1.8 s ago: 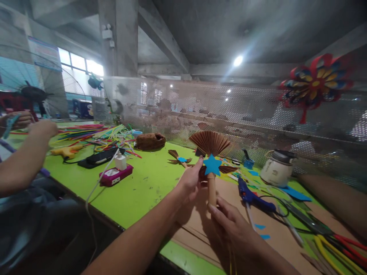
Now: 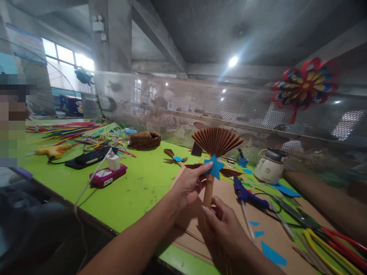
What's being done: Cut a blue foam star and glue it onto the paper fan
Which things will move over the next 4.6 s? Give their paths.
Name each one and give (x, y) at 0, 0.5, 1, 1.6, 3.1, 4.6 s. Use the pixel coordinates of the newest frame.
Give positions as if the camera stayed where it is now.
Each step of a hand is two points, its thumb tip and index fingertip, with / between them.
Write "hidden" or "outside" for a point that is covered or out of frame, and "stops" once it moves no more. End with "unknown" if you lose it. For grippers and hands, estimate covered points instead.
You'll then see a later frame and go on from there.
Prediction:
brown paper fan with blue star: (214, 164) (217, 165) (216, 165) (220, 164) (225, 166) (223, 167)
left hand: (213, 163)/(212, 165) (220, 172)/(217, 171) (218, 170)/(216, 171) (222, 173)/(220, 170) (224, 175)/(224, 175) (225, 177)/(226, 173)
right hand: (202, 206)/(207, 213) (203, 202)/(208, 209) (203, 202)/(207, 209) (205, 199)/(207, 202) (240, 177)/(236, 174) (228, 179)/(221, 179)

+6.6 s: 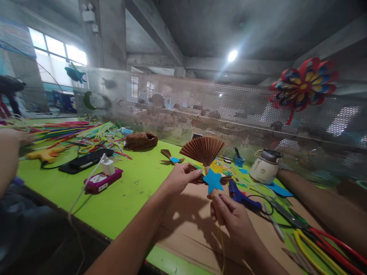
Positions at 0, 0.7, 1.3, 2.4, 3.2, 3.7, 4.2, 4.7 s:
brown paper fan with blue star: (212, 178) (217, 177) (226, 173) (226, 179) (230, 183) (218, 171) (222, 172) (228, 174)
left hand: (206, 171)/(203, 175) (209, 172)/(207, 176) (226, 197)/(229, 194) (231, 217)/(232, 204) (230, 222)/(235, 209) (225, 205)/(219, 195) (219, 207)/(219, 197) (229, 213)/(228, 201)
right hand: (214, 195)/(210, 208) (214, 193)/(212, 205) (221, 189)/(216, 187) (242, 179)/(236, 186) (245, 178)/(239, 185) (248, 176)/(234, 183) (223, 184)/(219, 182) (224, 186)/(219, 186)

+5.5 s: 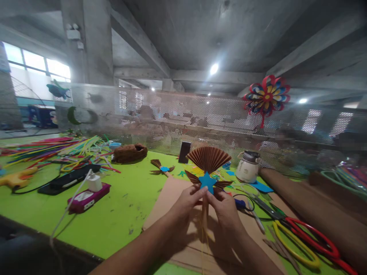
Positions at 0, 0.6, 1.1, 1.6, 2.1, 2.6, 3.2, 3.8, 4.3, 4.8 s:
brown paper fan with blue star: (208, 180) (190, 175) (181, 168) (175, 167) (175, 167) (186, 174) (195, 177) (191, 172) stops
left hand: (207, 189)/(212, 189) (195, 181)/(198, 183) (185, 172)/(190, 176) (181, 169)/(185, 173) (181, 170)/(185, 174) (192, 178)/(192, 181) (198, 185)/(204, 187) (192, 178)/(200, 181) (193, 179)/(194, 184) (194, 180)/(195, 187)

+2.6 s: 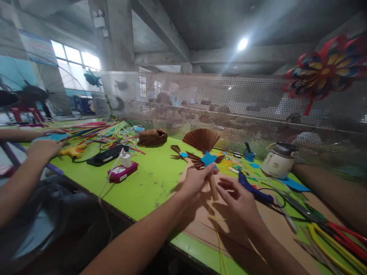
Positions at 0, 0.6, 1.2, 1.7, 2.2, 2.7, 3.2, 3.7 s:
brown paper fan with blue star: (208, 158) (219, 162) (216, 157) (212, 158) (214, 159) (213, 159) (176, 140) (156, 146)
left hand: (215, 163)/(214, 166) (222, 171)/(228, 173) (216, 163)/(225, 166) (217, 163)/(217, 169) (218, 165)/(218, 172) (217, 164)/(217, 172) (179, 142)/(179, 150) (157, 152)/(159, 153)
right hand: (218, 186)/(217, 182) (217, 191)/(215, 190) (228, 194)/(224, 198) (221, 196)/(224, 206) (218, 200)/(219, 211) (216, 204)/(220, 214) (219, 210)/(218, 217) (220, 209)/(219, 212)

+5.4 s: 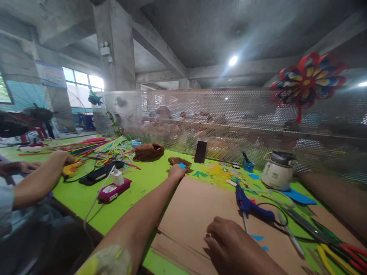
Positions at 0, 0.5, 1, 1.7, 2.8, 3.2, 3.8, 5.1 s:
brown paper fan with blue star: (181, 165) (175, 164) (169, 162) stops
right hand: (212, 240)/(214, 249) (212, 241)/(216, 251) (211, 239)/(215, 252) (209, 244)/(215, 259) (214, 239)/(211, 246) (215, 217)/(216, 226) (220, 202)/(221, 210) (217, 210)/(213, 211)

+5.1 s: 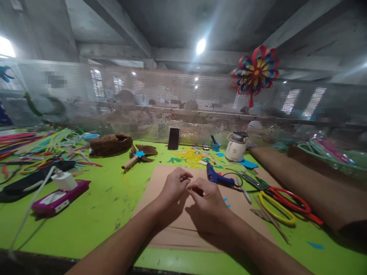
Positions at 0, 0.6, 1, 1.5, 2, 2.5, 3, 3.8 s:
blue foam scraps: (227, 203) (227, 203) (227, 203) (227, 203) (235, 219) (243, 226) (252, 243) hidden
left hand: (189, 181)/(192, 180) (194, 179)/(192, 174) (197, 183)/(196, 178) (200, 188)/(194, 194) (199, 193)/(197, 197) stops
right hand: (191, 190)/(187, 192) (203, 172)/(204, 177) (195, 180)/(194, 185) (221, 155)/(220, 167) (231, 221)/(223, 200) (245, 198)/(231, 198) (249, 254)/(238, 226) (275, 217)/(267, 214)

